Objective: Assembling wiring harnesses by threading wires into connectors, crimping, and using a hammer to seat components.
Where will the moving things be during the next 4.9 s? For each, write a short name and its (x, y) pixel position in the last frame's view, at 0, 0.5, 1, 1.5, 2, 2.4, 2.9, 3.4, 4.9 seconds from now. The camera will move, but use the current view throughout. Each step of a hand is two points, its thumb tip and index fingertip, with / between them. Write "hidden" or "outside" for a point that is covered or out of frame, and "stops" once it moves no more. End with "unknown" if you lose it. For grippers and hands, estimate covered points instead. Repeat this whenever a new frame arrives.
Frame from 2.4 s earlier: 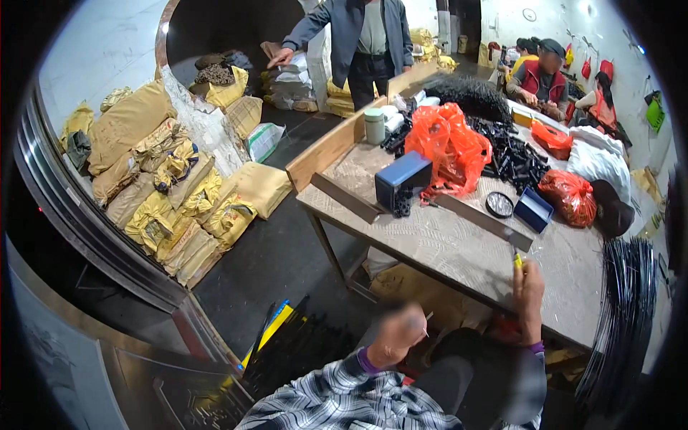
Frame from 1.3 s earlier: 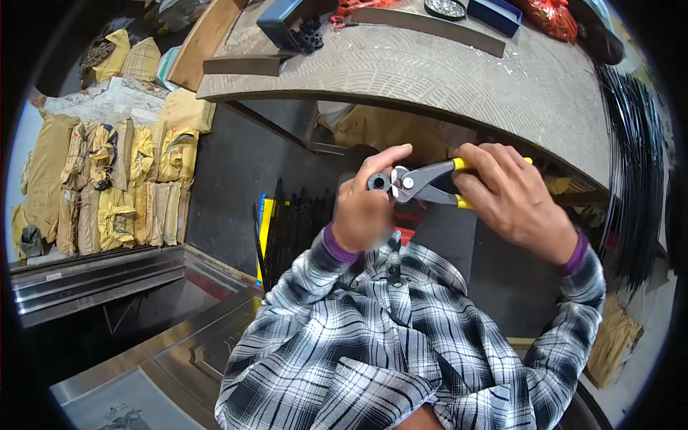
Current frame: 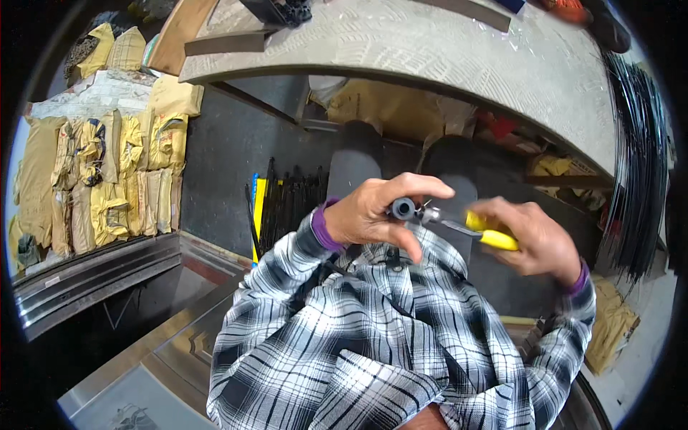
yellow-handled end-cutting pliers: (468, 228) (447, 186) (429, 177) (484, 34) outside outside (468, 87) (521, 157) (409, 155)
black rib assembly with round plastic cap: (403, 210) (390, 188) (377, 172) (369, 157) (371, 149) (363, 146) (390, 144) (415, 180) (360, 163)
left hand: (416, 262)/(444, 193) (426, 221)/(422, 169) (372, 186)/(403, 150) (363, 157)/(389, 133) (362, 148)/(398, 135) (351, 145)/(390, 135) (384, 142)/(413, 128) (404, 187)/(431, 169) (346, 168)/(387, 155)
right hand: (484, 253)/(475, 212) (486, 200)/(465, 172) (467, 192)/(455, 170) (469, 75)/(469, 67) outside outside (416, 137)/(421, 124) (434, 186)/(444, 177) (465, 164)/(449, 135)

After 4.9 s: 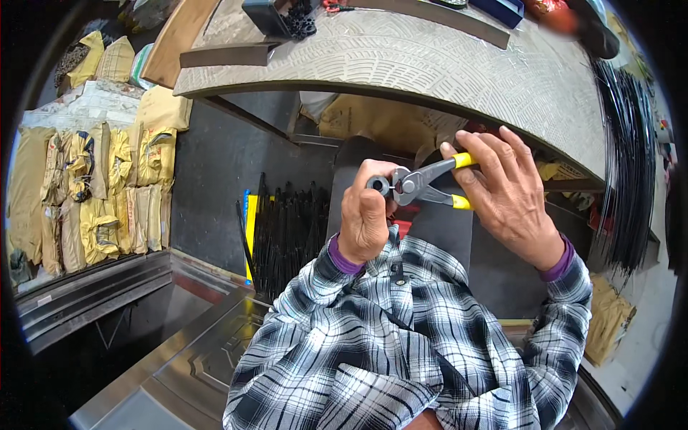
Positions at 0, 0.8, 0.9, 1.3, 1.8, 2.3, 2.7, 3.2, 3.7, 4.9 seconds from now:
yellow-handled end-cutting pliers: (435, 183) (463, 217) (464, 216) (452, 208) (528, 73) (531, 82) stops
black rib assembly with round plastic cap: (378, 187) (384, 198) (387, 200) (388, 203) (140, 262) hidden hidden hidden hidden hidden
bunch of thin black ribs: hidden hidden hidden hidden hidden hidden (616, 148) (612, 134) (609, 133) (616, 135)
left hand: (370, 194)/(401, 177) (373, 208)/(414, 187) (375, 210)/(416, 191) (385, 210)/(412, 171) (146, 271)/(119, 230) (321, 188)/(301, 171) (327, 184)/(319, 175) (342, 182)/(334, 168) stops
right hand: (473, 183)/(459, 157) (486, 239)/(468, 222) (487, 245)/(473, 228) (478, 223)/(465, 210) (546, 90)/(544, 74) (608, 156)/(629, 149) (615, 152)/(623, 156) (609, 137)/(615, 139) (610, 138)/(616, 139) (618, 143)/(622, 144)

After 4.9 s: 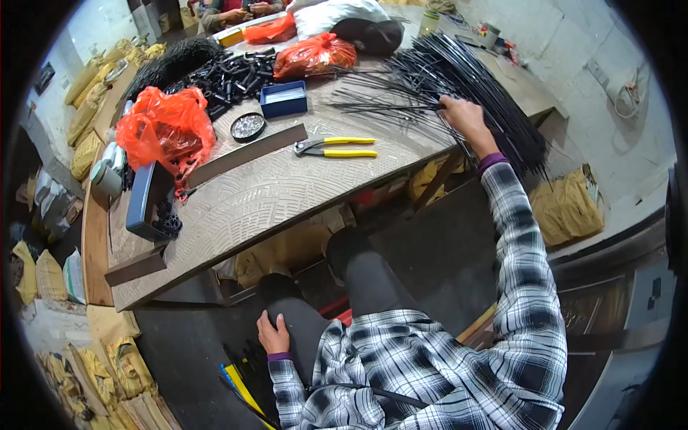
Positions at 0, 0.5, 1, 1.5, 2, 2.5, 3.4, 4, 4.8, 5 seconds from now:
bunch of thin black ribs: (435, 106) (432, 158) (423, 174) (410, 198) (412, 187) (423, 223) (259, 203) (252, 83) (264, 142) (257, 138)
left hand: (279, 319)/(265, 313) (300, 302)/(290, 292) (411, 154)/(425, 159) (407, 176)/(416, 179) (395, 161)/(410, 165) (415, 197)/(429, 200) (234, 154)/(263, 149) (272, 54)/(277, 72) (249, 108)/(266, 109) (249, 115)/(263, 112)
right hand: (441, 110)/(446, 106) (434, 165)/(440, 155) (443, 198)/(445, 185) (470, 119)/(483, 115) (491, 236)/(502, 229) (471, 161)/(469, 148) (425, 171)/(418, 143) (254, 144)/(260, 156) (292, 177)/(286, 171) (290, 161)/(288, 151)

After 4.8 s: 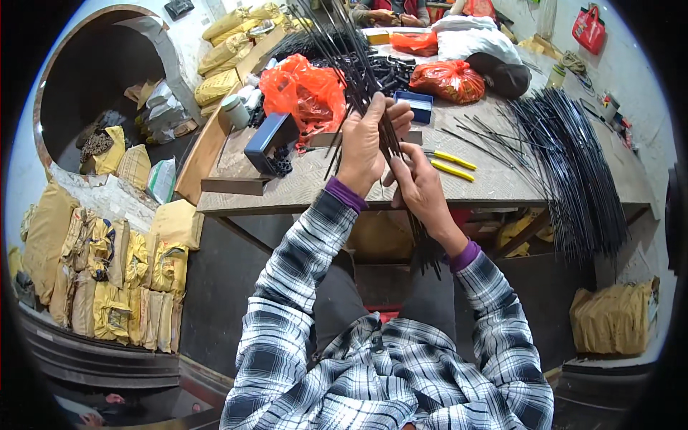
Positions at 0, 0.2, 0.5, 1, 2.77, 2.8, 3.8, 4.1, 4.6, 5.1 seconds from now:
bunch of thin black ribs: (384, 127) (379, 123) (368, 129) (379, 134) (365, 135) (365, 134) (353, 174) (381, 175) (357, 212) (361, 194)
single thin black rib: hidden hidden (436, 109) (413, 131) (508, 101) (516, 120) (510, 166) (510, 166) hidden hidden
left hand: (379, 98)/(392, 104) (378, 103)/(390, 105) (370, 101)/(381, 108) (377, 109)/(392, 111) (380, 124)/(382, 110) (377, 124)/(379, 110) (352, 146)/(357, 132) (370, 206)/(375, 201) (333, 198)/(337, 153) (372, 219)/(375, 178)
right hand: (396, 161)/(394, 156) (399, 150)/(400, 142) (445, 111)/(439, 114) (418, 133)/(407, 143) (504, 82)/(496, 83) (513, 90)/(506, 91) (362, 202)/(349, 213) (383, 195)/(372, 199) (359, 243)/(352, 243) (382, 233)/(376, 229)

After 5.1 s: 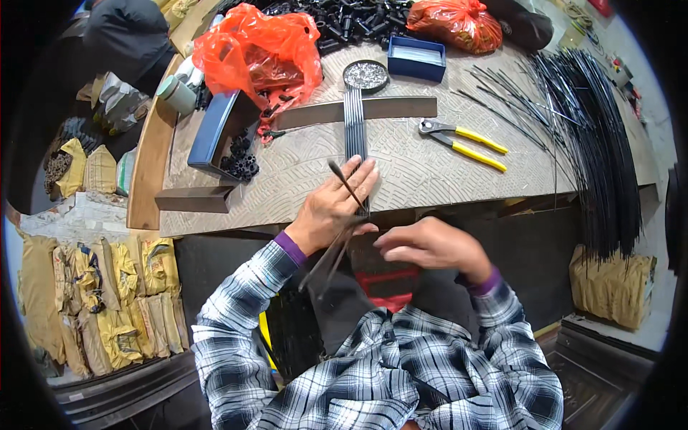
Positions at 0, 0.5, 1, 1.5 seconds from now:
left hand: (374, 225)/(375, 171) (359, 200)/(374, 163) (351, 202)/(369, 161) (347, 196)/(368, 161)
right hand: (392, 255)/(383, 247) (411, 57)/(410, 56) (384, 80)/(380, 75) (376, 88)/(370, 86)

